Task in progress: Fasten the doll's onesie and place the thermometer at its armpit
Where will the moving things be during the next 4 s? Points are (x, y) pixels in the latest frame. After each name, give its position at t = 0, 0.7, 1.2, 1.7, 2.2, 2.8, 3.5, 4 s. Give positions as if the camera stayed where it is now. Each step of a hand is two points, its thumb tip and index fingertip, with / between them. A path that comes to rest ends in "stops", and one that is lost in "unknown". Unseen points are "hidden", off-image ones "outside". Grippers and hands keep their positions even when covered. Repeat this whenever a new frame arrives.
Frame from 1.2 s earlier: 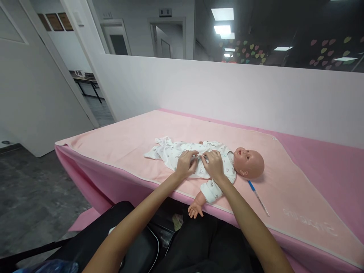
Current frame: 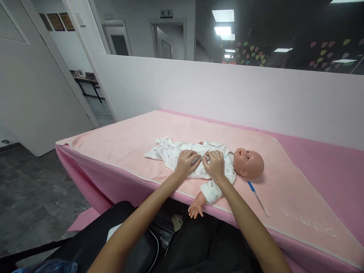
thermometer with blue end: (258, 199) (258, 199) (258, 199) (255, 197) (259, 194) (259, 189) (260, 169) (273, 168)
left hand: (200, 159)/(201, 158) (194, 154)/(192, 158) (189, 153)/(190, 153) (188, 152)/(191, 150) (187, 151)/(191, 148) (188, 152)/(191, 149) stops
right hand: (206, 156)/(205, 159) (210, 153)/(210, 156) (208, 157)/(216, 148) (258, 200)/(258, 201) (258, 188)/(260, 194) (253, 184)/(251, 192) (263, 157)/(270, 166) (267, 167)/(277, 174)

